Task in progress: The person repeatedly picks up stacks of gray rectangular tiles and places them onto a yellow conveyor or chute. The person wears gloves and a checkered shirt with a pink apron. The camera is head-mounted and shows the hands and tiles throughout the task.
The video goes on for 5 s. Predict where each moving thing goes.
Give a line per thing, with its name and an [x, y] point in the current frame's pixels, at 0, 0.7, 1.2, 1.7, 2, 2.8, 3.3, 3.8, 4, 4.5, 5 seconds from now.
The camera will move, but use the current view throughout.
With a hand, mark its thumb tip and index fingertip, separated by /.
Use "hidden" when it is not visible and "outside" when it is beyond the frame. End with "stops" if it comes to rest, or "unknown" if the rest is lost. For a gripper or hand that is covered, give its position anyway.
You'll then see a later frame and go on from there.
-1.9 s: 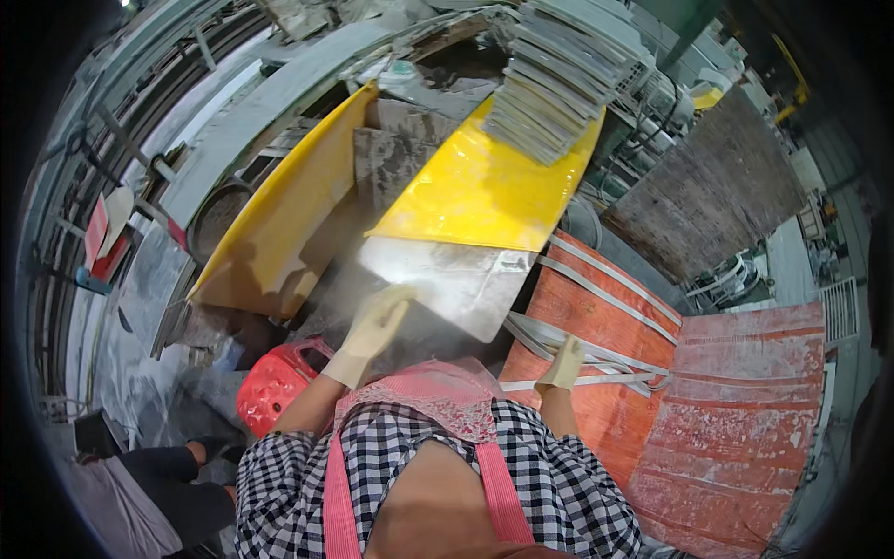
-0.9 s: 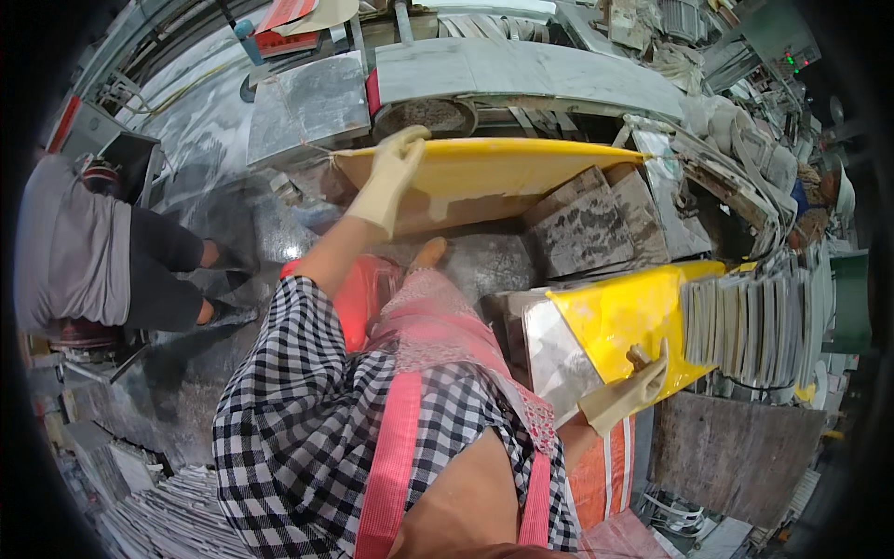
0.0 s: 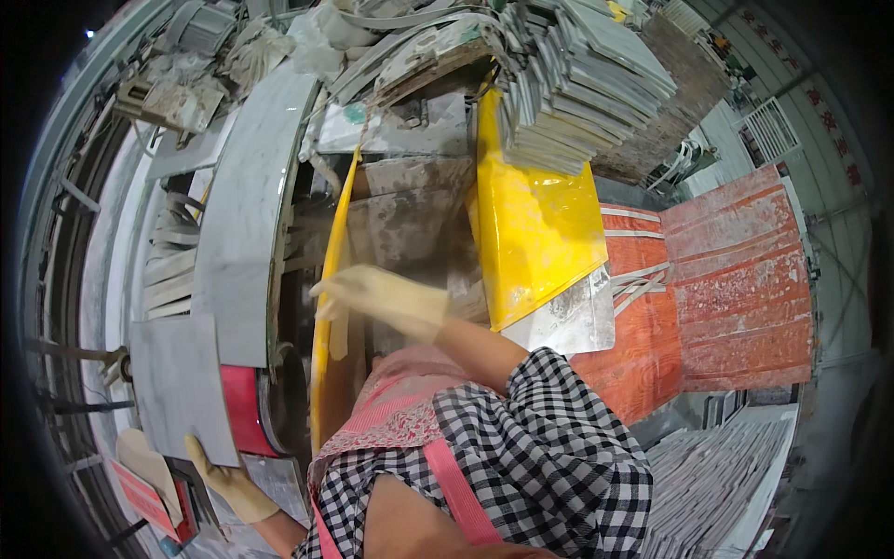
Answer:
gray marble tile: [183, 387] [556, 101] [626, 28] [596, 30] [595, 20] hidden hidden [578, 16] stops
gray marble tile: [230, 319] [230, 319] [230, 319] [230, 319] [230, 319] [230, 319] [230, 319] [248, 354] [244, 347] [234, 353] [353, 23]
left hand: [188, 432]/[191, 412] [456, 77]/[484, 100] outside/[589, 4] outside [593, 35]/[583, 35] [613, 39]/[609, 27] [633, 27]/[626, 5] [214, 307]/[198, 313] [215, 325]/[203, 334] [204, 336]/[199, 343] [223, 39]/[222, 41]
right hand: [325, 284]/[314, 291] [636, 121]/[616, 107] [713, 86]/[699, 75] [648, 56]/[645, 59] [659, 58]/[651, 60] [685, 59]/[687, 56] [648, 65]/[639, 53] [527, 230]/[525, 219] [531, 241]/[529, 233] [523, 215]/[514, 209] [626, 26]/[632, 6]

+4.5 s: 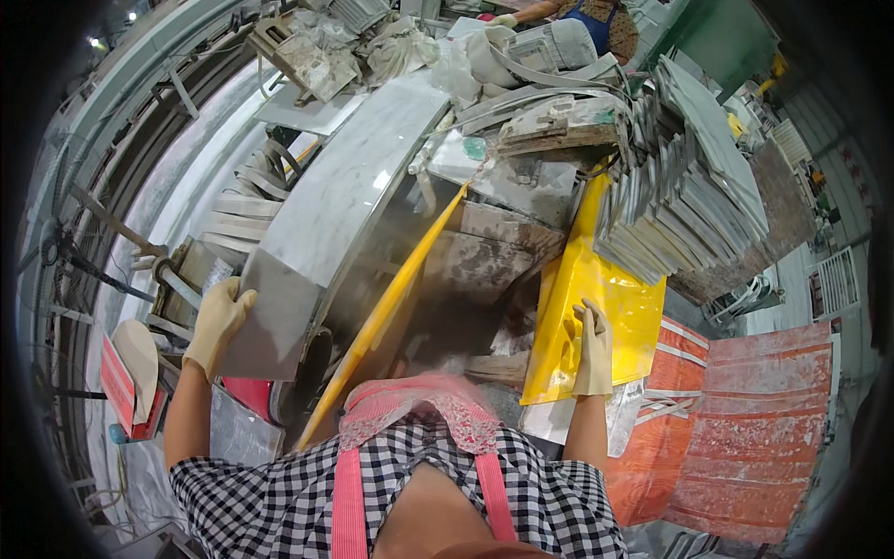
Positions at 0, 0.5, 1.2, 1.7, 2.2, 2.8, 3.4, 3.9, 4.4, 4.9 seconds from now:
gray marble tile: [710, 140] [710, 140] [710, 140] [710, 140] [710, 140] [710, 140] [726, 196] [736, 202] hidden hidden
gray marble tile: [270, 319] [536, 78] [740, 147] [742, 163] [729, 145] [726, 147] [741, 174] stops
left hand: [249, 291]/[241, 294] [375, 27]/[372, 27] [660, 66]/[656, 70] [666, 92]/[633, 83] [656, 64]/[642, 79] [667, 93]/[659, 92] [710, 124]/[683, 102] [722, 211]/[706, 137] [711, 178]/[712, 146] [709, 163]/[712, 144]
right hand: [590, 309]/[584, 300] [747, 160]/[758, 139] [743, 169]/[741, 159] [766, 181]/[762, 180] [744, 185]/[746, 181] [772, 194]/[753, 188] [767, 203]/[759, 192] stops

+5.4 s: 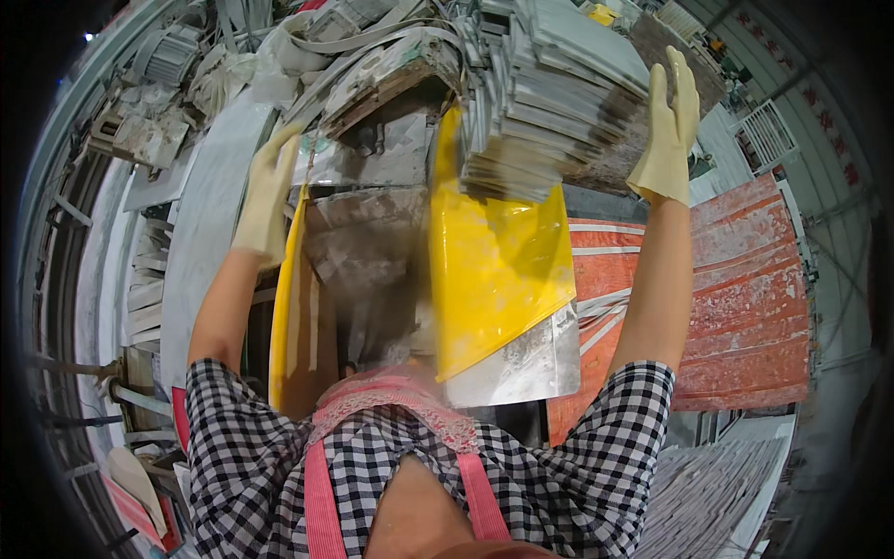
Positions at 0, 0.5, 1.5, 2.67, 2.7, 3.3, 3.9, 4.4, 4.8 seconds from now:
gray marble tile: [180, 342] [200, 357] [169, 351] [480, 258] [479, 258] [471, 254] [486, 259] [482, 259] [473, 258]
gray marble tile: hidden [197, 274] [197, 274] [197, 274] [197, 274] [190, 287] [203, 294] [197, 272] [314, 215]
left hand: [291, 141]/[294, 127] [174, 331]/[169, 332] [130, 337]/[132, 342] [439, 235]/[444, 248] [439, 236]/[439, 249] [204, 259]/[192, 249] [175, 291]/[173, 296] [166, 262]/[166, 262] [251, 215]/[254, 214]
right hand: [658, 70]/[670, 51] [458, 300]/[462, 280] [446, 315]/[452, 288] [501, 280]/[514, 258] [497, 280]/[510, 257] [491, 277]/[500, 254] [502, 277]/[512, 256] [496, 275]/[507, 256] [506, 268]/[512, 256]

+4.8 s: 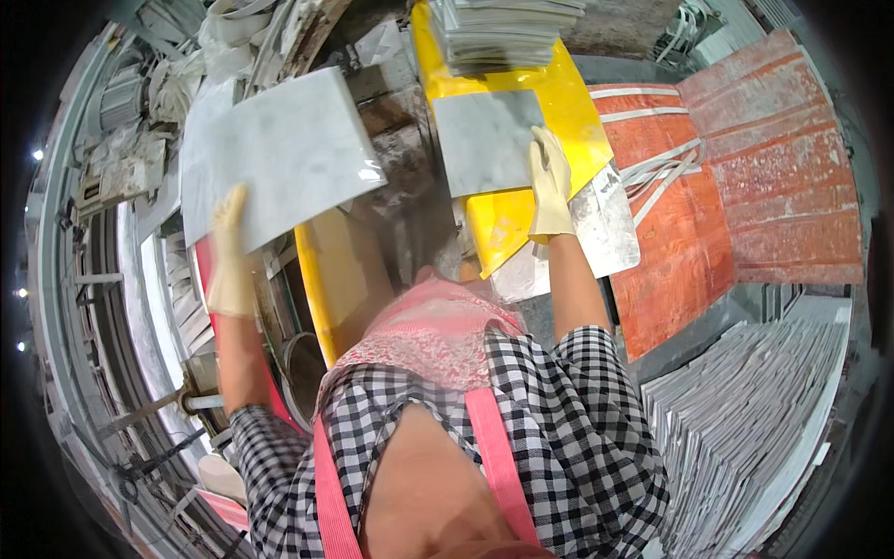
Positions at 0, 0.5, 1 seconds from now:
gray marble tile: [489, 143] [477, 187] [484, 195]
gray marble tile: [286, 157] [503, 126] [498, 133]
left hand: [238, 188]/[244, 184] [445, 127]/[447, 134] [442, 141]/[440, 165]

